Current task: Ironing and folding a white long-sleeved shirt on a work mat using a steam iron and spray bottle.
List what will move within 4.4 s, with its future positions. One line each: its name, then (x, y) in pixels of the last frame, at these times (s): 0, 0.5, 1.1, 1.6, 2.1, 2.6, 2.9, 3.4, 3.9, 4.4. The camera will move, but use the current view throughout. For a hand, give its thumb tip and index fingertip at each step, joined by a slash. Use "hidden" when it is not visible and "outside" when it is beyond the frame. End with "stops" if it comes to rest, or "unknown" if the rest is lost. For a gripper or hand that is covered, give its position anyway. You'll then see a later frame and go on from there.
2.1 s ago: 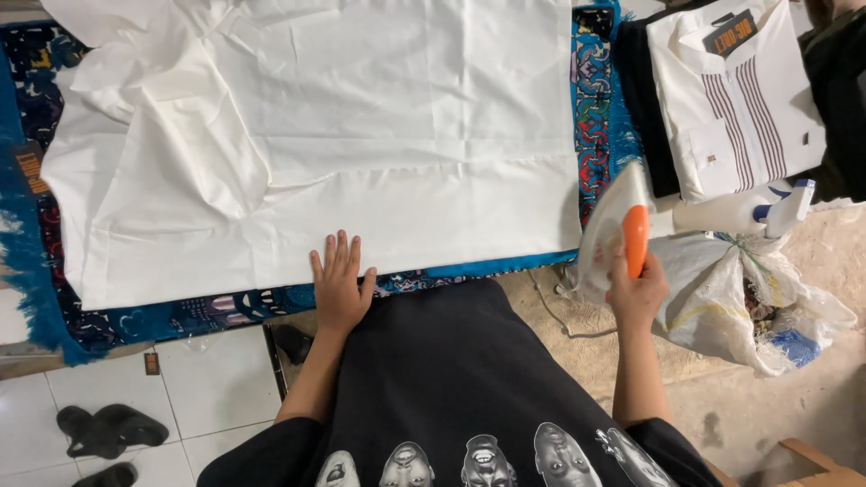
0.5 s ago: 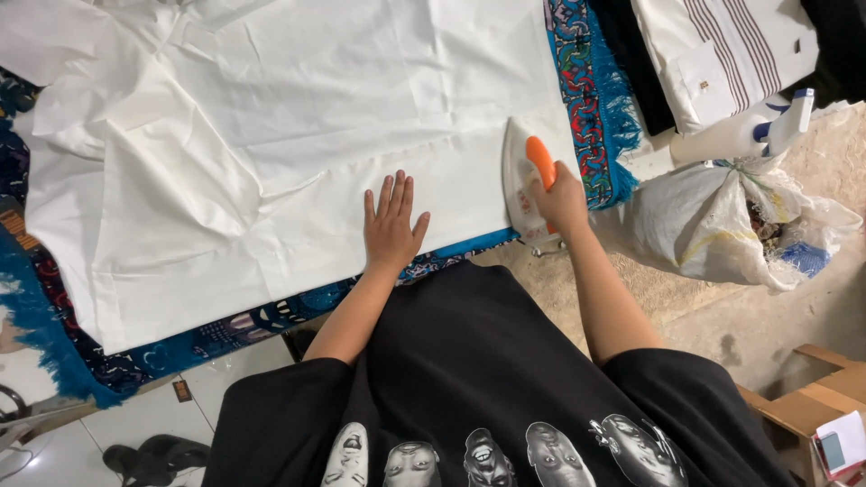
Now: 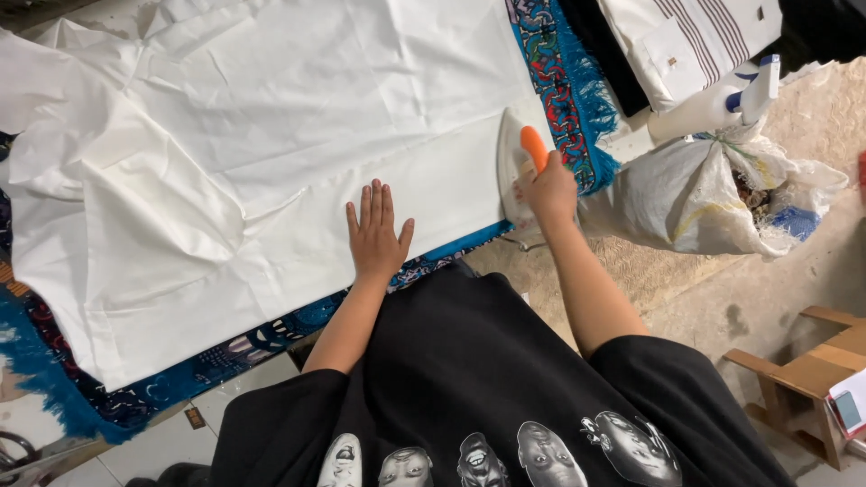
steam iron with orange handle: (525, 165) (461, 219) (483, 228) (510, 207) (528, 172) (399, 230) (414, 217) (466, 204) (468, 215) (467, 214)
left hand: (413, 220)/(386, 188) (413, 220)/(387, 187) (414, 221)/(387, 187) (413, 222)/(387, 188) (397, 222)/(369, 191) (303, 237)/(280, 211) (303, 237)/(281, 210) unknown
right hand: (525, 177)/(539, 171) (473, 232)/(484, 219) (495, 247)/(506, 236) (514, 223)/(522, 209) (526, 185)/(538, 173) (402, 250)/(410, 227) (417, 240)/(433, 217) (472, 223)/(477, 208) (470, 234)/(482, 220) (469, 233)/(474, 224)

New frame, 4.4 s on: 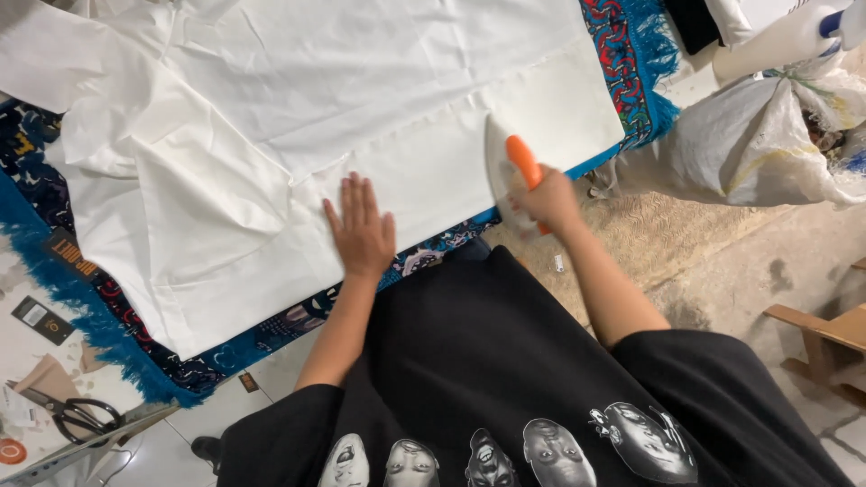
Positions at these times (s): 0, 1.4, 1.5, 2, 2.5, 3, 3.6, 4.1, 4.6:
steam iron with orange handle: (514, 172) (545, 111) (581, 98) (483, 187) (590, 150) (433, 204) (426, 199) (373, 244) (323, 278)
left hand: (388, 213)/(368, 181) (407, 194)/(381, 160) (411, 194)/(381, 160) (413, 196)/(380, 160) (407, 200)/(375, 166) (251, 285)/(216, 268) (241, 298)/(200, 279) (230, 306)/(186, 290) (213, 310)/(169, 299)
right hand: (517, 192)/(521, 182) (544, 128)/(558, 112) (575, 100)/(590, 92) (501, 204)/(504, 187) (590, 160)/(592, 155) (442, 222)/(443, 203) (431, 218)/(434, 206) (379, 262)/(389, 243) (336, 297)/(345, 283)

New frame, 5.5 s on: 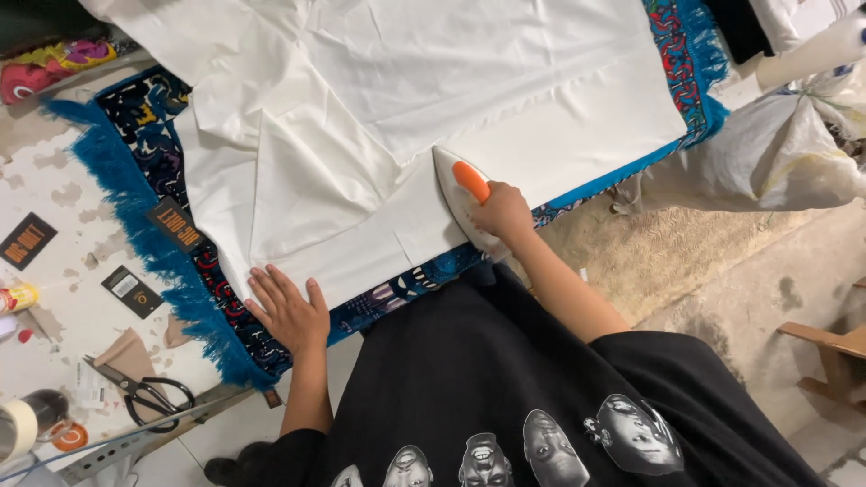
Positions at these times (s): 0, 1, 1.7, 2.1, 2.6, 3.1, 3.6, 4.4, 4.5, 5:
steam iron with orange handle: (467, 195) (584, 175) (378, 254) (316, 271) (317, 311) (315, 308) (377, 263) (335, 265) (316, 276) (385, 278)
left hand: (311, 281)/(267, 266) (307, 282)/(262, 273) (288, 320)/(282, 328) (282, 331)/(271, 338) (258, 345)/(261, 346) (249, 372)/(256, 369) (284, 341)/(291, 342) (285, 331)/(286, 330) stops
right hand: (480, 211)/(483, 200) (601, 187)/(601, 177) (405, 260)/(403, 248) (338, 282)/(345, 266) (343, 316)/(344, 301) (344, 312)/(345, 298) (397, 271)/(398, 255) (351, 278)/(358, 255) (338, 286)/(345, 265) (404, 287)/(407, 272)

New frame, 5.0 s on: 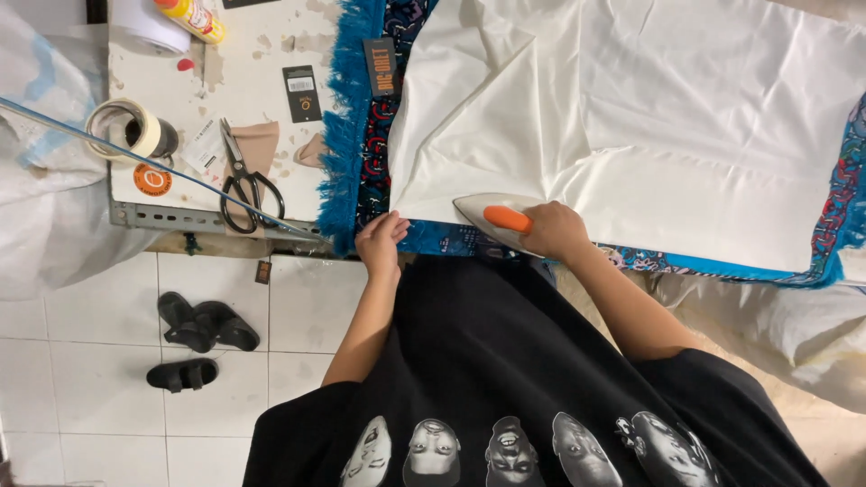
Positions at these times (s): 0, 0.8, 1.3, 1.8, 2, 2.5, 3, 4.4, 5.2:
steam iron with orange handle: (506, 221) (630, 241) (585, 224) (557, 228) (601, 230) (578, 198) (579, 207) outside outside
white long-sleeved shirt: (609, 129) (618, 121) (618, 124) (616, 136) (617, 133) (618, 137) (625, 131) (651, 125) (651, 125)
left hand: (398, 209)/(394, 210) (430, 146)/(416, 147) (417, 168)/(391, 149) (412, 198)/(384, 198) (403, 198)/(389, 195) (401, 206)/(380, 197) (399, 201)/(376, 195) (620, 241)/(612, 205) (509, 220)/(486, 201)
right hand: (522, 237)/(525, 228) (630, 248)/(634, 249) (573, 245)/(581, 240) (545, 250)/(551, 243) (587, 254)/(592, 246) (584, 226)/(583, 214) (582, 234)/(582, 224) outside (831, 251)/outside

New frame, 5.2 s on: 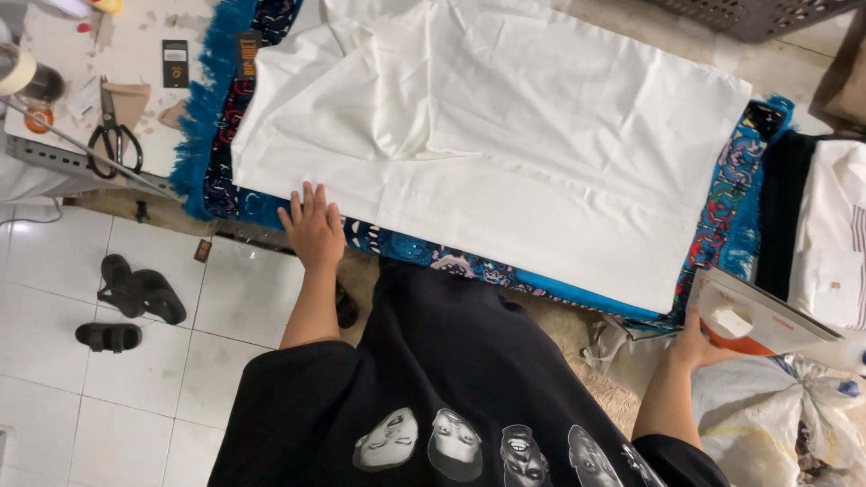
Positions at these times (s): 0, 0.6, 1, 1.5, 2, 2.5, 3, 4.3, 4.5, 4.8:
steam iron with orange handle: (751, 318) (724, 306) stops
white long-sleeved shirt: (487, 142) (462, 118) (433, 92) (420, 96) (446, 121) (469, 129) (479, 135) (469, 123) stops
left hand: (333, 204)/(322, 185) (242, 164)/(245, 171) (224, 140)/(226, 150) (226, 143)/(222, 147) (238, 157)/(231, 161) (245, 166)/(239, 168) (247, 167)/(237, 169) (385, 176)/(387, 143) (369, 168)/(370, 138) (313, 153)/(311, 126)
right hand: (698, 302)/(749, 355) (533, 198)/(530, 200) outside outside (583, 139)/(578, 149) (637, 210)/(623, 201) (604, 264)/(602, 244) (501, 211)/(516, 185) stops

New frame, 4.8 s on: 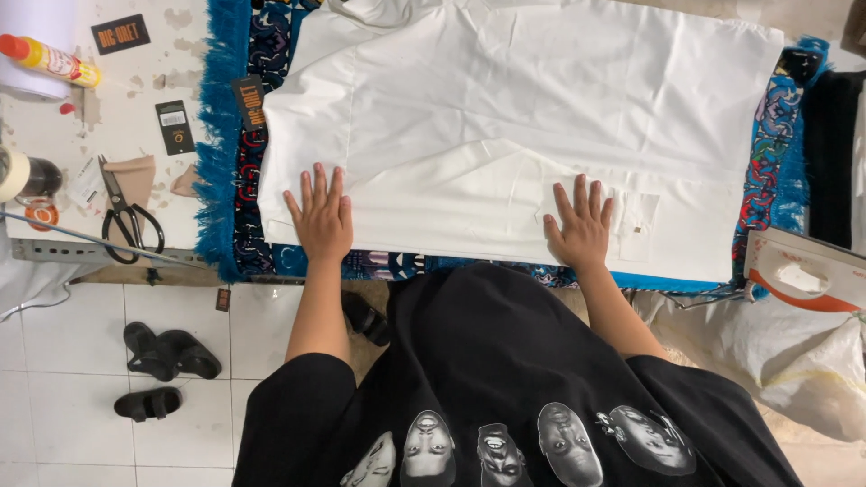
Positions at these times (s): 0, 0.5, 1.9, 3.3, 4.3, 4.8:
left hand: (347, 196)/(338, 167) (359, 200)/(348, 167) (417, 218)/(417, 186) (416, 218)/(412, 183) (395, 218)/(390, 184) (331, 217)/(307, 183)
right hand: (546, 215)/(556, 185) (641, 219)/(672, 211) (608, 225)/(634, 205) stops

